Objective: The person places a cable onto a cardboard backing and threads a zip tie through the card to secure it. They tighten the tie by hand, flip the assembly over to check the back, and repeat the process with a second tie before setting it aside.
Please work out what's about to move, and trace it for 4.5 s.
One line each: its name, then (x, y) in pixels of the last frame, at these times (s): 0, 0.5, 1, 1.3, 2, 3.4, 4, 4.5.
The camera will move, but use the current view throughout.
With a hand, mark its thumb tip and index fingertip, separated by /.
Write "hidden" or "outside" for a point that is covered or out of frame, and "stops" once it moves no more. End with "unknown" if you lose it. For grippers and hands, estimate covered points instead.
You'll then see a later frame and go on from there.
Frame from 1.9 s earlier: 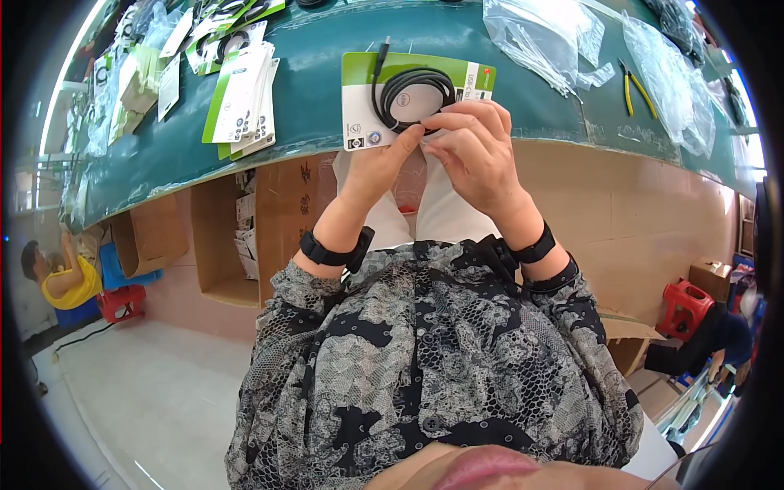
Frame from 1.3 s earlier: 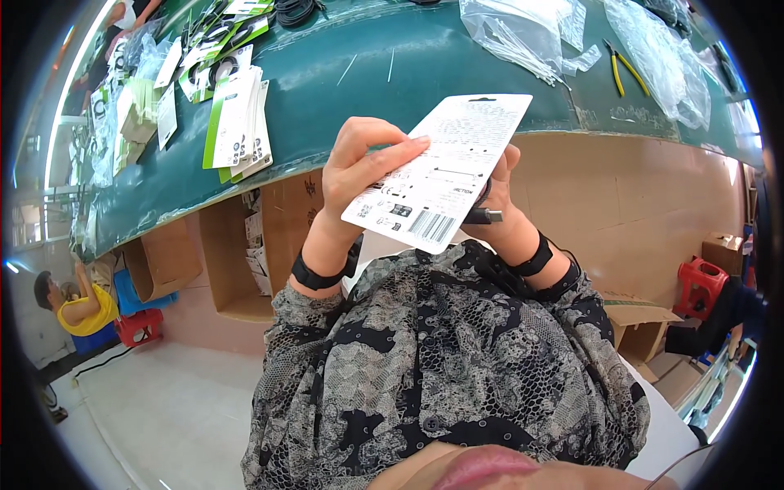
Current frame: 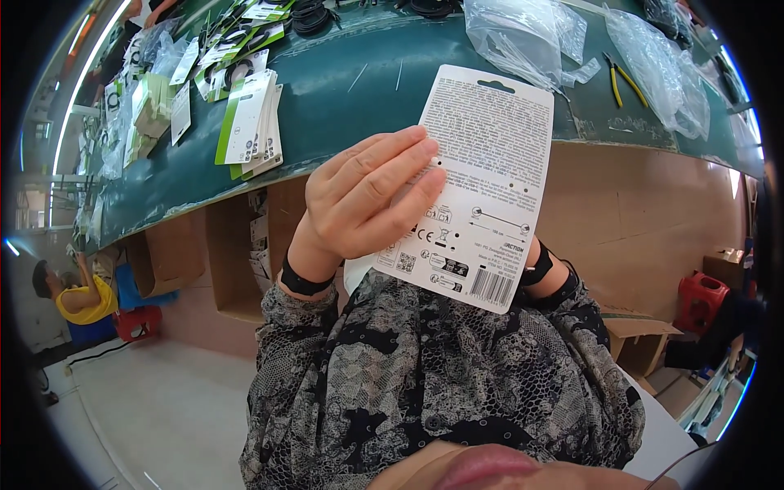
green and white backing card: (472, 190) (475, 212) (454, 206) (449, 194) (430, 106) (422, 110) (432, 113) (428, 115)
coiled black USB cable: hidden hidden (494, 250) (481, 235) (424, 118) (415, 117) (426, 122) (413, 121)
left hand: (426, 180)/(434, 172) (427, 197)/(428, 183) (421, 196)/(420, 175) (425, 188)/(423, 165) (421, 142)/(419, 142) (411, 133)/(416, 122) (416, 139)/(421, 132) (404, 138)/(415, 130)
right hand: (461, 174)/(429, 147) (432, 241)/(416, 201) (445, 254)/(429, 238) (441, 239)/(437, 226) (444, 130)/(447, 128) (449, 139)/(447, 133) (445, 140)/(447, 135) (494, 108)/(495, 99)

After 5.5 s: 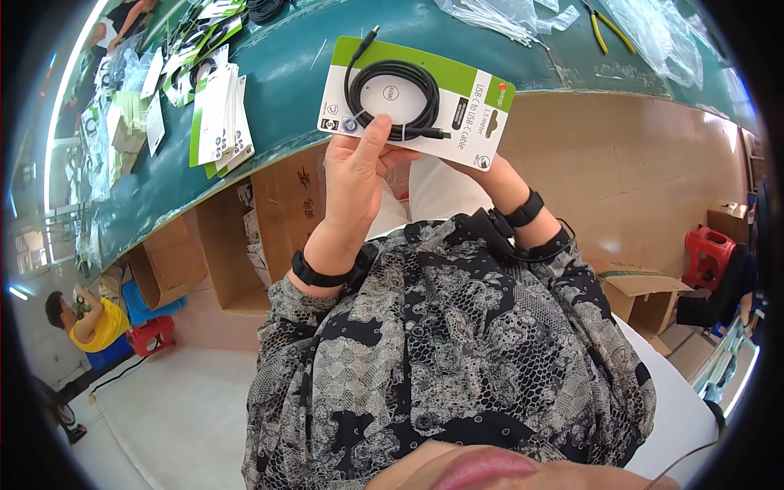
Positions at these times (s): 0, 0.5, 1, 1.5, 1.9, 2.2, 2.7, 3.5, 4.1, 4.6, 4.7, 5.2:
green and white backing card: (416, 104) (421, 102) (406, 104) (400, 97) (400, 104) (395, 92) (429, 152) (421, 120) (430, 118) (425, 149) (421, 158) (423, 190)
coiled black USB cable: (393, 99) (406, 95) (402, 101) (397, 97) (400, 103) (396, 91) (432, 159) (426, 123) (438, 121) (431, 155) (432, 164) (432, 196)
white zip tie: (403, 132) (406, 127) (392, 131) (394, 126) (400, 133) (390, 119) (461, 167) (449, 109) (440, 119) (430, 128) (428, 130) hidden
left hand: (382, 120)/(393, 107) (392, 128)/(386, 103) (383, 129)/(373, 107) (375, 121)/(374, 108) (377, 127)/(382, 113) (369, 115)/(372, 95) (373, 157)/(405, 154) (423, 181)/(422, 185) (399, 171)/(403, 172) (411, 163)/(416, 156) (418, 173)/(422, 167) (421, 201)/(424, 193)
right hand: (417, 123)/(406, 86) (410, 132)/(407, 92) (417, 130)/(413, 106) (430, 128)/(418, 119) (428, 128)/(415, 126) (454, 93)/(465, 68) (431, 91)/(416, 76) (441, 114)/(445, 102) (454, 109)/(455, 99) (433, 132)/(429, 115) (430, 138)/(423, 120) (431, 168)/(421, 153)

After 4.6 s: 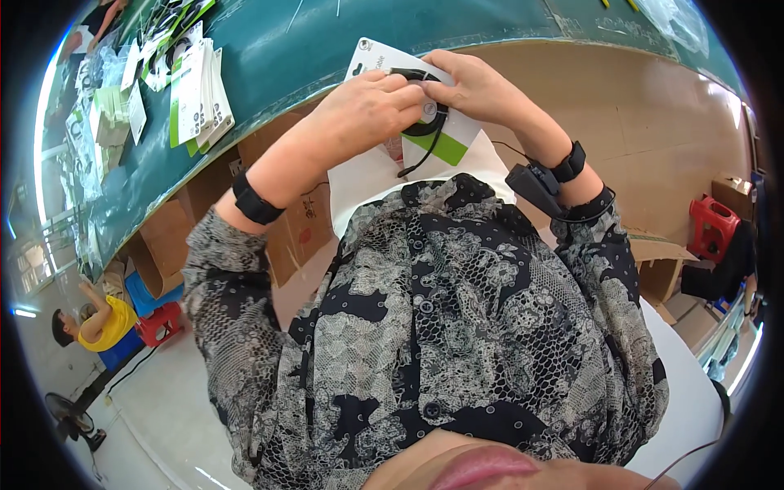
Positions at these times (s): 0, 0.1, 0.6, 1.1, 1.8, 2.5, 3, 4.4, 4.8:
green and white backing card: (416, 104) (412, 113) (417, 147) (419, 164) (419, 185) (432, 141) (410, 100) (390, 84) (379, 69)
coiled black USB cable: (423, 110) (425, 119) (426, 153) (434, 170) (430, 184) (445, 140) (423, 96) (397, 80) (386, 66)
white zip tie: (421, 82) (419, 84) hidden hidden hidden (452, 108) (420, 68) (381, 56) (365, 42)
left hand: (402, 120)/(406, 112) (409, 129)/(413, 122) (413, 159)/(417, 150) (425, 184)/(417, 173) (424, 224)/(430, 221) (337, 136)/(343, 100) (391, 111)/(415, 100) (371, 109)/(376, 84) (358, 96)/(356, 76)
right hand: (424, 86)/(418, 68) (421, 92)/(413, 74) (424, 124)/(413, 108) (426, 144)/(409, 126) (430, 167)/(415, 147) (448, 119)/(433, 104) (442, 139)/(419, 114) (522, 21)/(519, 13) outside

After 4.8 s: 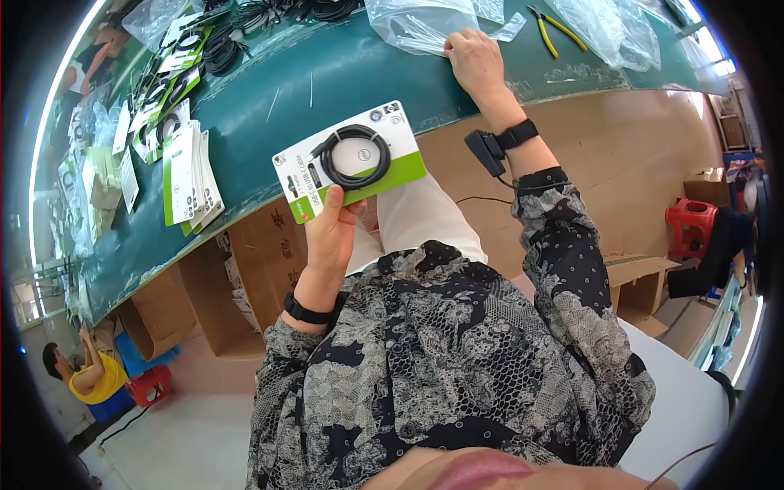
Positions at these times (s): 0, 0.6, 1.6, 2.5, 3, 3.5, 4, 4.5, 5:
green and white backing card: (349, 160) (346, 128) (309, 58) (294, 64) (326, 59) (321, 84) (323, 89) (328, 97) (313, 97)
coiled black USB cable: (355, 157) (351, 120) (283, 82) (282, 78) (309, 76) (336, 68) (346, 79) (347, 89) (332, 87)
white zip tie: (336, 135) (331, 101) (354, 66) (329, 64) (354, 68) (309, 48) (322, 60) (331, 65) (308, 68)
white zip tie: hidden (457, 39) (345, 93) (339, 103) (327, 107) (347, 118) (357, 121) (362, 118) (349, 112)
left hand: (333, 187)/(330, 167) (328, 149)/(323, 132) (298, 106)/(312, 93) (276, 112)/(298, 96) (290, 110)/(314, 94) (327, 112)/(318, 92) (331, 123)/(324, 99) (340, 126)/(329, 103) (332, 128)/(322, 106)
right hand: (450, 48)/(452, 45) (446, 38)/(445, 34) (386, 95)/(380, 92) (382, 106)/(377, 105) (375, 107)/(369, 103) (380, 109)/(376, 99) (381, 118)/(385, 104) (373, 108)/(376, 103) (373, 116)/(365, 101)

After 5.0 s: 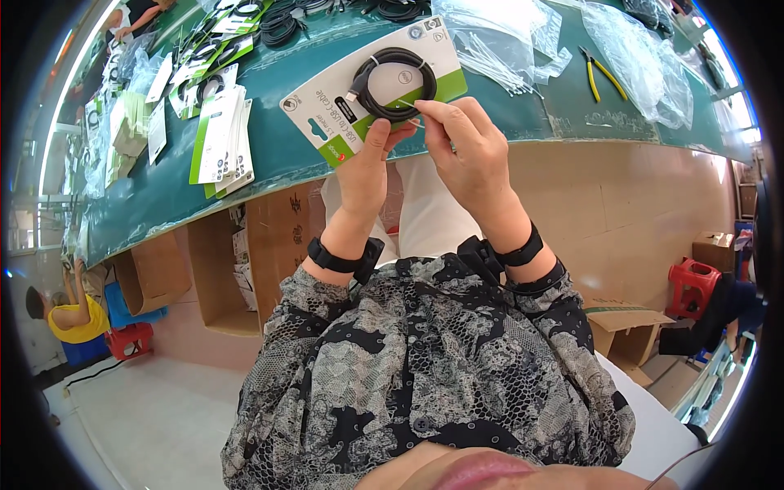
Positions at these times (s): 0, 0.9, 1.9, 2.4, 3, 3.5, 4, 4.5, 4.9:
green and white backing card: (374, 89) (455, 209) (390, 113) (388, 112) (386, 111) (418, 133) (415, 132) (401, 143) (396, 152)
coiled black USB cable: (394, 85) hidden (417, 107) (410, 108) (401, 110) (430, 134) (430, 129) (407, 141) (419, 163)
white zip tie: (375, 60) (471, 163) (405, 77) (394, 76) (382, 76) (415, 93) (422, 94) (403, 114) (430, 137)
white zip tie: (410, 111) hidden (423, 135) (417, 140) (402, 155) (423, 170) (424, 161) (398, 165) (405, 187)
left hand: (386, 123)/(379, 100) (419, 203)/(432, 177) (395, 152)/(381, 118) unknown
right hand: (431, 120)/(428, 105) (425, 205)/(414, 185) (452, 151)/(448, 142) (442, 151)/(438, 140) (492, 132)/(495, 122) (438, 143)/(443, 112) (428, 158)/(432, 126) (438, 148)/(442, 122) (439, 148)/(434, 113)

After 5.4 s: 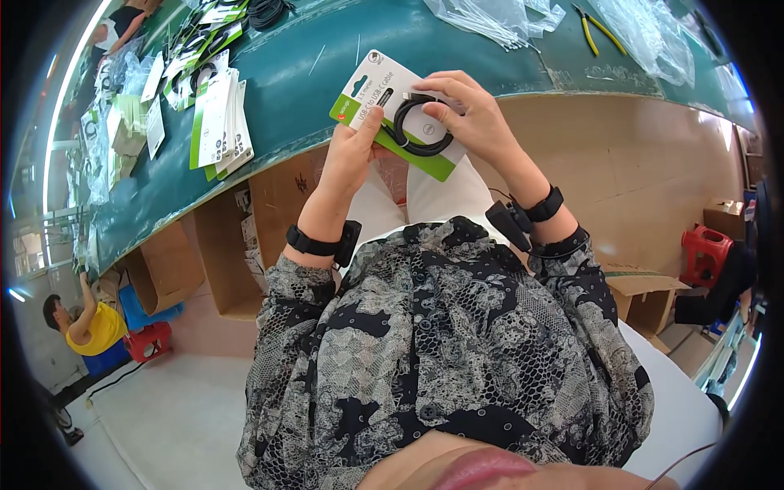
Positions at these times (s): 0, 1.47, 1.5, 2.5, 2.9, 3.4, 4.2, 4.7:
green and white backing card: (399, 115) (403, 116) (401, 115) (408, 118) (406, 127) (418, 133) (392, 111) (381, 109)
coiled black USB cable: (421, 125) (412, 126) (411, 126) (410, 134) (411, 140) (411, 147) (406, 121) (383, 119)
white zip tie: hidden (435, 111) (434, 111) hidden hidden hidden hidden (401, 101)
white zip tie: (405, 145) (386, 133) (386, 132) (384, 132) (387, 140) hidden hidden (356, 126)
left hand: (379, 108)/(390, 102) (404, 131)/(394, 109) (403, 131)/(394, 109) (397, 125)/(388, 113) (408, 147)/(415, 139) (421, 150)/(420, 142) (394, 121)/(400, 101) (374, 132)/(372, 105)
right hand: (434, 100)/(431, 68) (435, 86)/(432, 81) (434, 83)/(431, 78) (426, 100)/(429, 88) (414, 118)/(415, 106) (400, 125)/(408, 99) (406, 136)/(421, 83) (486, 32)/(490, 30)

